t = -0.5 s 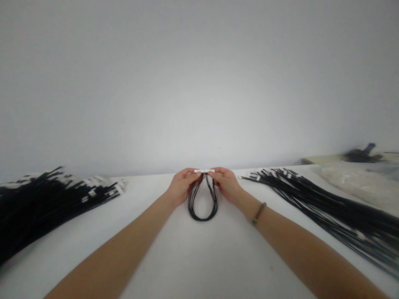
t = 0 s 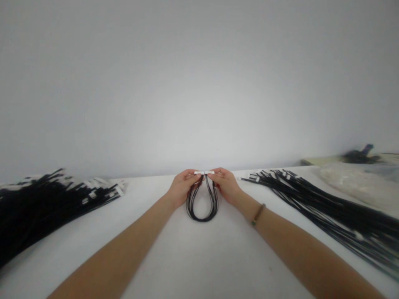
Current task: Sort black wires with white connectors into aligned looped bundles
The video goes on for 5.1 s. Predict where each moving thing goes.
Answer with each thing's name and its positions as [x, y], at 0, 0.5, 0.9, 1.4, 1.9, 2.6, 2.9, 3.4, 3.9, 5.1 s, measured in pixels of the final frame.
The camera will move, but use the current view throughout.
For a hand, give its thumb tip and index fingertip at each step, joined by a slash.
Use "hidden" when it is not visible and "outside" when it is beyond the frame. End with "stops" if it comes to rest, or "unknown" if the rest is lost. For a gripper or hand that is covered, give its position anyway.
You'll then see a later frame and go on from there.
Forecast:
black wire bundle with white connectors: [203, 220] [203, 220] [203, 220] [203, 220] [200, 221] [165, 189] [176, 190] [199, 229] [203, 233] [206, 222]
left hand: [202, 176]/[200, 174] [201, 176]/[200, 174] [202, 175]/[201, 174] [202, 175]/[201, 174] [202, 173]/[203, 175] [204, 164]/[202, 157] [209, 172]/[206, 160] unknown
right hand: [210, 175]/[212, 175] [210, 175]/[212, 174] [210, 176]/[212, 175] [210, 176]/[212, 174] [210, 175]/[209, 174] [208, 163]/[201, 163] [209, 167]/[204, 163] [208, 172]/[208, 170] [207, 179]/[208, 177] [213, 176]/[222, 179]

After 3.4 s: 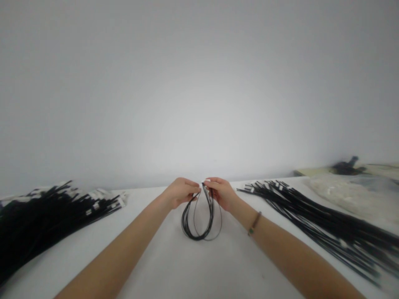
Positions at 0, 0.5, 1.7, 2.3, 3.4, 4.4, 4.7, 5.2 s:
black wire bundle with white connectors: [197, 238] [201, 243] [203, 232] [204, 233] [204, 233] [223, 244] [222, 260] [199, 257]
right hand: [206, 183]/[206, 181] [205, 190]/[206, 188] [210, 187]/[219, 190] [210, 188]/[220, 191] [209, 187]/[220, 192] [212, 186]/[221, 190] [210, 187]/[216, 190] [210, 186]/[211, 185]

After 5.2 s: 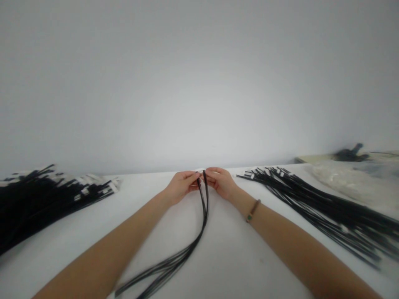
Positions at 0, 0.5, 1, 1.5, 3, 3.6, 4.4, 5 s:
black wire bundle with white connectors: [196, 242] [195, 246] [194, 251] [195, 250] [195, 244] [194, 244] [197, 244] [195, 240]
right hand: [208, 172]/[208, 170] [207, 173]/[209, 169] [207, 176]/[210, 173] [206, 176]/[211, 172] [207, 179]/[202, 171] [206, 180]/[202, 173] [206, 182]/[203, 170] [199, 189]/[198, 183]

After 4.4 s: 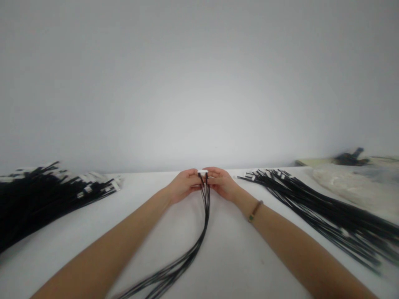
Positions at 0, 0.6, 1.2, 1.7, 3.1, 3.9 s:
black wire bundle with white connectors: [198, 244] [196, 240] [183, 233] [170, 207] [153, 196] [160, 202]
left hand: [204, 180]/[204, 178] [202, 178]/[204, 177] [189, 155]/[192, 158] [147, 132]/[150, 132] [128, 119]/[131, 121] [134, 123]/[135, 126]
right hand: [208, 182]/[205, 170] [201, 189]/[200, 183] [184, 223]/[175, 210] [173, 258]/[166, 259] [168, 260]/[154, 272] [164, 273]/[146, 282]

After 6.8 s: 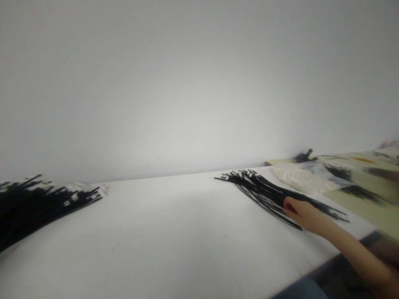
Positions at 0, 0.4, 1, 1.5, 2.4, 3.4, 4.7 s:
black wire bundle with white connectors: [274, 208] [229, 178] [175, 195] [176, 201] [168, 203] [183, 204] [183, 206]
right hand: [285, 208]/[288, 211] [242, 174]/[241, 175] [197, 210]/[192, 206] [189, 230]/[185, 217] [192, 214]/[191, 205] [187, 173]/[188, 174] [187, 173]/[188, 173]

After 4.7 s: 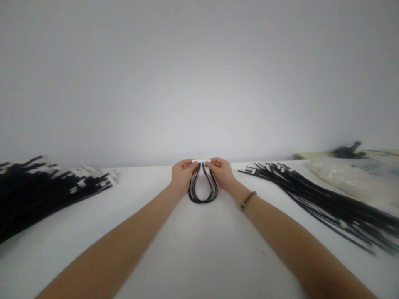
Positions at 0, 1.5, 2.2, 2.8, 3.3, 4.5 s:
black wire bundle with white connectors: [203, 201] [203, 203] [203, 203] [202, 203] [202, 203] [189, 198]
left hand: [200, 162]/[195, 161] [199, 162]/[196, 161] [200, 163]/[196, 162] [199, 162]/[196, 161] [199, 162]/[196, 161] [198, 147]/[198, 154]
right hand: [207, 163]/[207, 163] [208, 164]/[209, 163] [208, 163]/[209, 163] [208, 163]/[209, 163] [208, 163]/[209, 163] [199, 160]/[201, 159]

